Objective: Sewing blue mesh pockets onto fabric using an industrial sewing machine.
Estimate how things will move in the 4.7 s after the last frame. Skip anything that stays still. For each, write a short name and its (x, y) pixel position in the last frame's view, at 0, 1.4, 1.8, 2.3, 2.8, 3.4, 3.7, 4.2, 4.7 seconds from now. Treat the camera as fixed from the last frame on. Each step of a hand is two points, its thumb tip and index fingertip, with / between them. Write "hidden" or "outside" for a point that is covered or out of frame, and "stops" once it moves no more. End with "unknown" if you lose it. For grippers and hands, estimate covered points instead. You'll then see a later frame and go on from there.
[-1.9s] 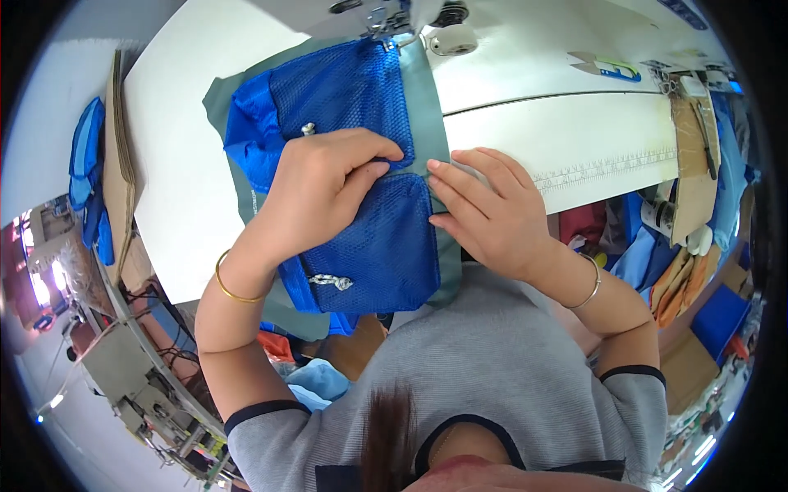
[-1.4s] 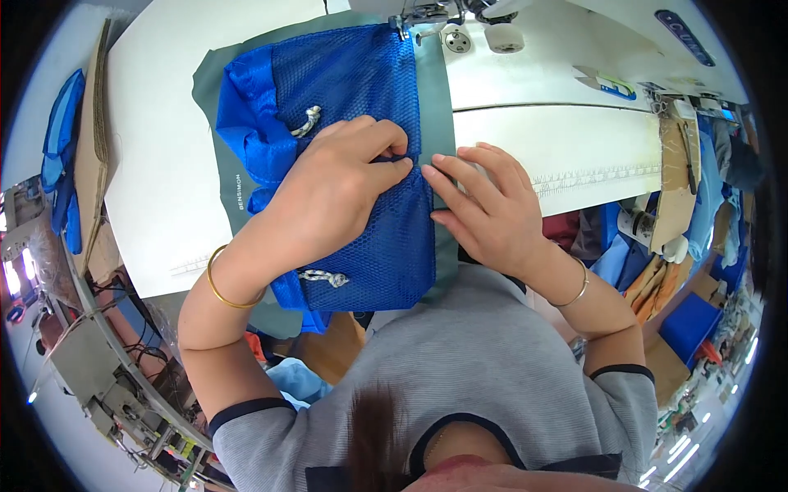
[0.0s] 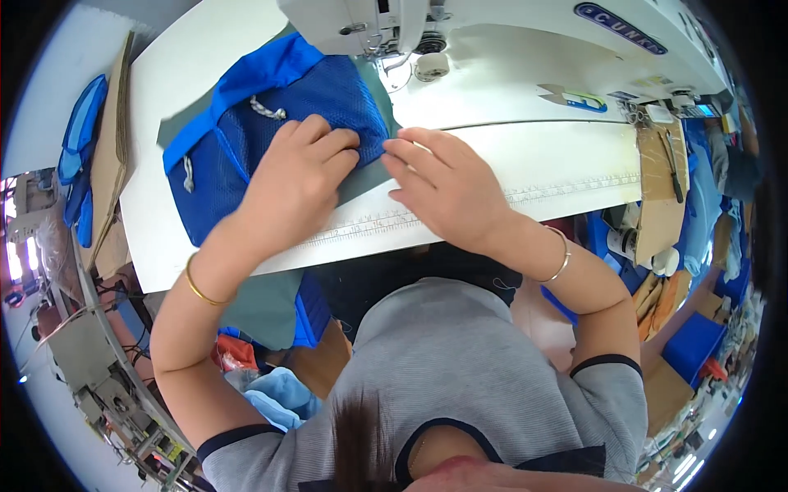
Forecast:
grey-green fabric panel with blue mesh pockets: (271, 138) (272, 136) (265, 141) (262, 120) (272, 111) (268, 111) stops
blue and green thread snips: (576, 100) (576, 100) (576, 100) (576, 100) (576, 100) (479, 107) (411, 99) stops
left hand: (325, 176)/(353, 150) (363, 161)/(368, 141) (368, 157)/(360, 118) (366, 109)/(357, 67) (374, 118)/(368, 90) (369, 108)/(369, 102) (372, 107)/(370, 101) (368, 110)/(368, 103) (365, 109)/(367, 102)
right hand: (397, 204)/(390, 169) (410, 180)/(404, 166) (408, 132)/(392, 107) (403, 133)/(402, 108) (439, 136)/(437, 102) (493, 116)/(493, 102) (431, 114)/(451, 103) (426, 115)/(457, 108) (423, 108)/(450, 98)

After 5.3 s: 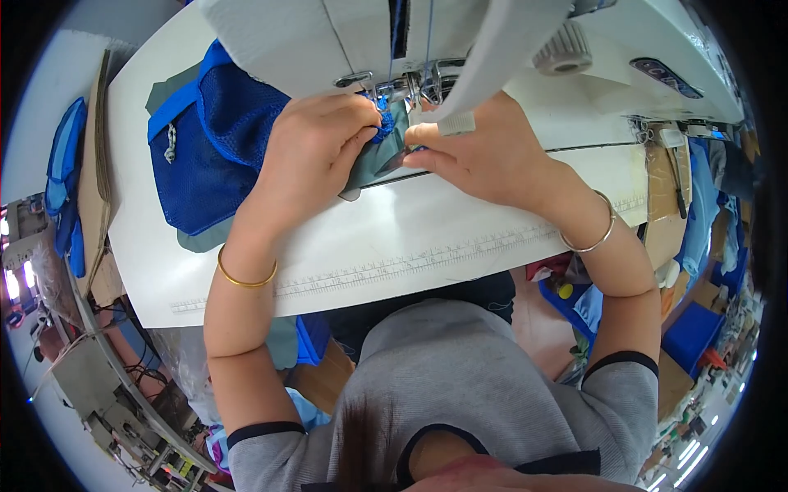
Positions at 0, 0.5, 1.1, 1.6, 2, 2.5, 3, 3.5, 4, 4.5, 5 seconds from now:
blue and green thread snips: (401, 159) (416, 196) (419, 206) (408, 135) (410, 132) (407, 132) (404, 132) (400, 131) (413, 197) (422, 194) (427, 186)
left hand: (368, 135)/(367, 126) (371, 148)/(371, 134) (366, 134)/(366, 125) (368, 138)/(367, 128) (369, 139)/(367, 132) (370, 141)/(371, 131) (369, 143)/(372, 131) (364, 138)/(367, 130) (369, 144)/(372, 129) (368, 157)/(379, 136) (364, 156)/(371, 127)
right hand: (413, 161)/(433, 136) (420, 156)/(404, 144) (423, 169)/(425, 170) (425, 148)/(455, 126) (424, 144)/(459, 127) (427, 143)/(465, 132) (413, 147)/(452, 132) (414, 147)/(448, 126) (421, 163)/(412, 155) (434, 163)/(426, 157) (431, 149)/(411, 144)

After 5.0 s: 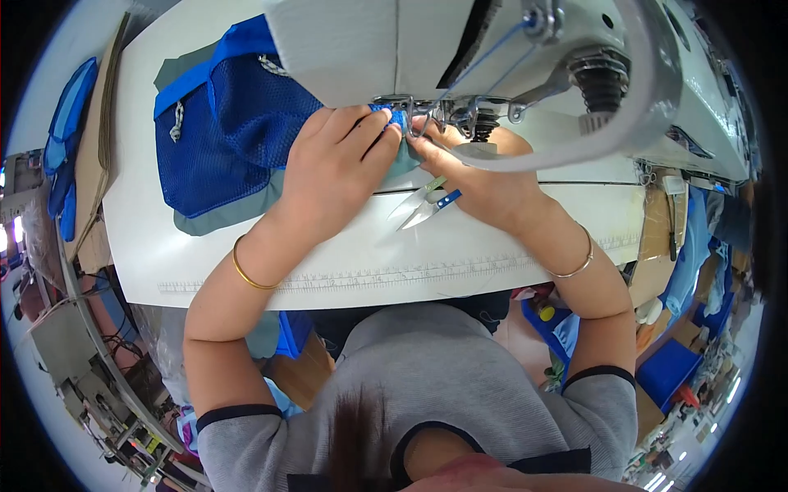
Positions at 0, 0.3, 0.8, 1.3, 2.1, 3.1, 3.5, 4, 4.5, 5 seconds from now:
left hand: (375, 161)/(387, 134) (378, 154)/(388, 130) (372, 150)/(383, 129) (376, 138)/(379, 124) (381, 159)/(388, 142) (378, 155)/(386, 131) (378, 152)/(385, 130) (386, 155)/(390, 146) (381, 155)/(381, 153) (378, 164)/(381, 149)
right hand: (441, 163)/(423, 156) (455, 159)/(412, 131) (441, 160)/(427, 155) (442, 167)/(437, 162) (447, 170)/(427, 157) (438, 160)/(429, 156) (445, 166)/(444, 167) (448, 172)/(445, 171) (456, 159)/(413, 141) (457, 160)/(415, 141)

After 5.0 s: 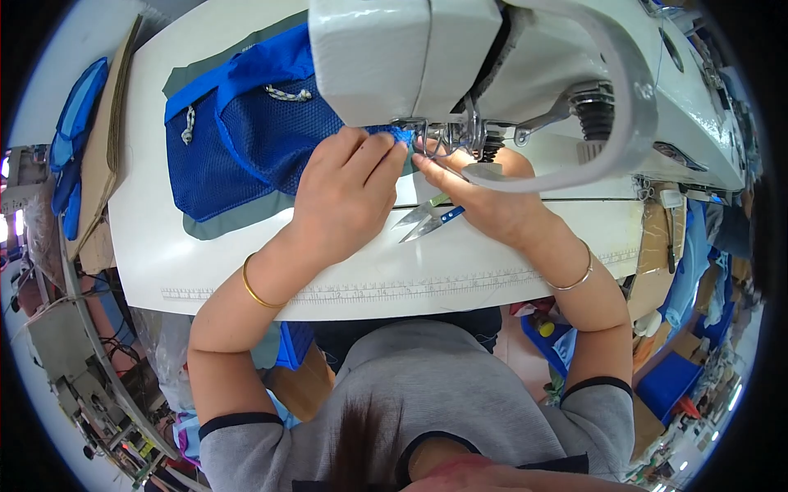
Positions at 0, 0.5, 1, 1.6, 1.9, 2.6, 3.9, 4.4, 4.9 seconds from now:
grey-green fabric panel with blue mesh pockets: (271, 138) (268, 140) (267, 142) (266, 144) (273, 143) (270, 142) (302, 224) (349, 263) (357, 258)
blue and green thread snips: (433, 214) (437, 213) (436, 215) (437, 210) (441, 207) (443, 203) (607, 200) stops
left hand: (386, 180)/(390, 166) (377, 173)/(391, 146) (381, 172)/(396, 153) (381, 173)/(400, 153) (385, 167)/(400, 152) (386, 165)/(397, 149) (330, 163)/(331, 102) (304, 132)/(319, 116) (360, 159)/(382, 139)
right hand: (461, 177)/(421, 158) (449, 180)/(428, 165) (455, 186)/(456, 187) (456, 180)/(455, 181) (445, 173)/(425, 150) (442, 172)/(427, 140) (480, 223)/(481, 194) (446, 269)/(444, 247) (395, 163)/(421, 177)

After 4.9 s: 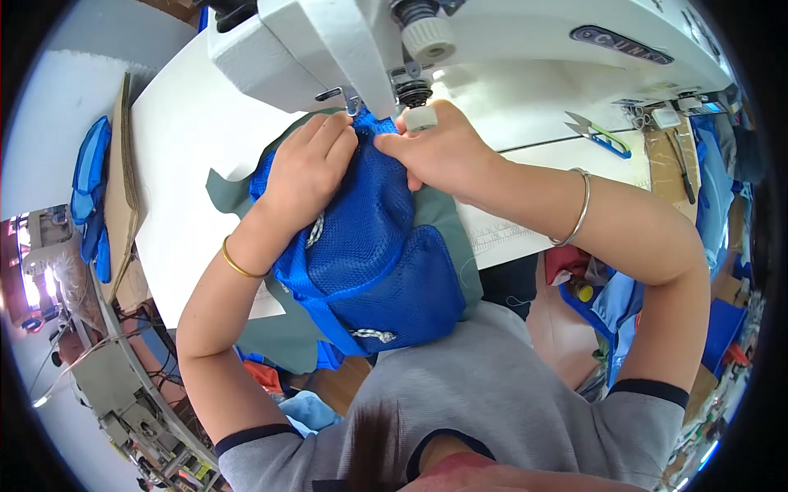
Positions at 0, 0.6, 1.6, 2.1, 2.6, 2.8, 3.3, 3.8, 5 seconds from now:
grey-green fabric panel with blue mesh pockets: (357, 240) (351, 241) (344, 241) (342, 238) (341, 231) (337, 232) (343, 229) (351, 221) (337, 229)
left hand: (341, 150)/(355, 127) (365, 151)/(369, 131) (370, 166)/(380, 125) (368, 169)/(377, 128) (366, 162)/(372, 123) (364, 178)/(365, 136) (357, 233)/(375, 198) (375, 245)/(391, 212) (385, 236)/(398, 206)
right hand: (373, 146)/(400, 153) (369, 160)/(380, 171) (399, 208)/(396, 161) (397, 206)/(397, 161) (406, 210)/(402, 167) (427, 259)/(418, 223) (430, 261)/(419, 230) (433, 265)/(421, 234) (432, 250)/(416, 211)

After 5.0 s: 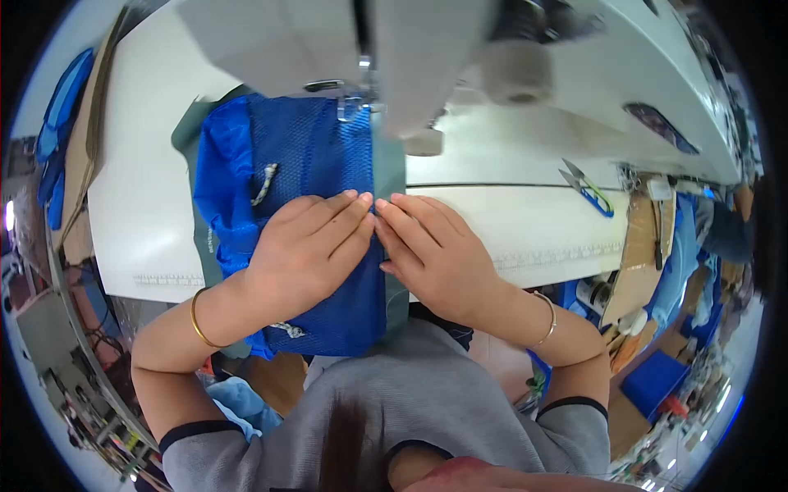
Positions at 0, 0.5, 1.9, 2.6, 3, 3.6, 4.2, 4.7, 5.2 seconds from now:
grey-green fabric panel with blue mesh pockets: (295, 228) (293, 209) (305, 208) (310, 205) (299, 197) (286, 166) (290, 157) (287, 153) (282, 144)
left hand: (346, 246)/(366, 217) (346, 217)/(364, 184) (323, 164)/(346, 145) (330, 167)/(359, 147) (334, 175)/(358, 150) (341, 150)/(349, 130) (345, 143)/(346, 124) (341, 134)/(349, 112) (318, 102)/(329, 91)
right hand: (391, 269)/(383, 225) (394, 245)/(381, 193) (388, 210)/(380, 183) (386, 213)/(377, 187) (380, 213)/(375, 188) (382, 191)/(375, 163) (390, 179)/(375, 150) (393, 173)/(372, 137) (299, 269)/(286, 215)

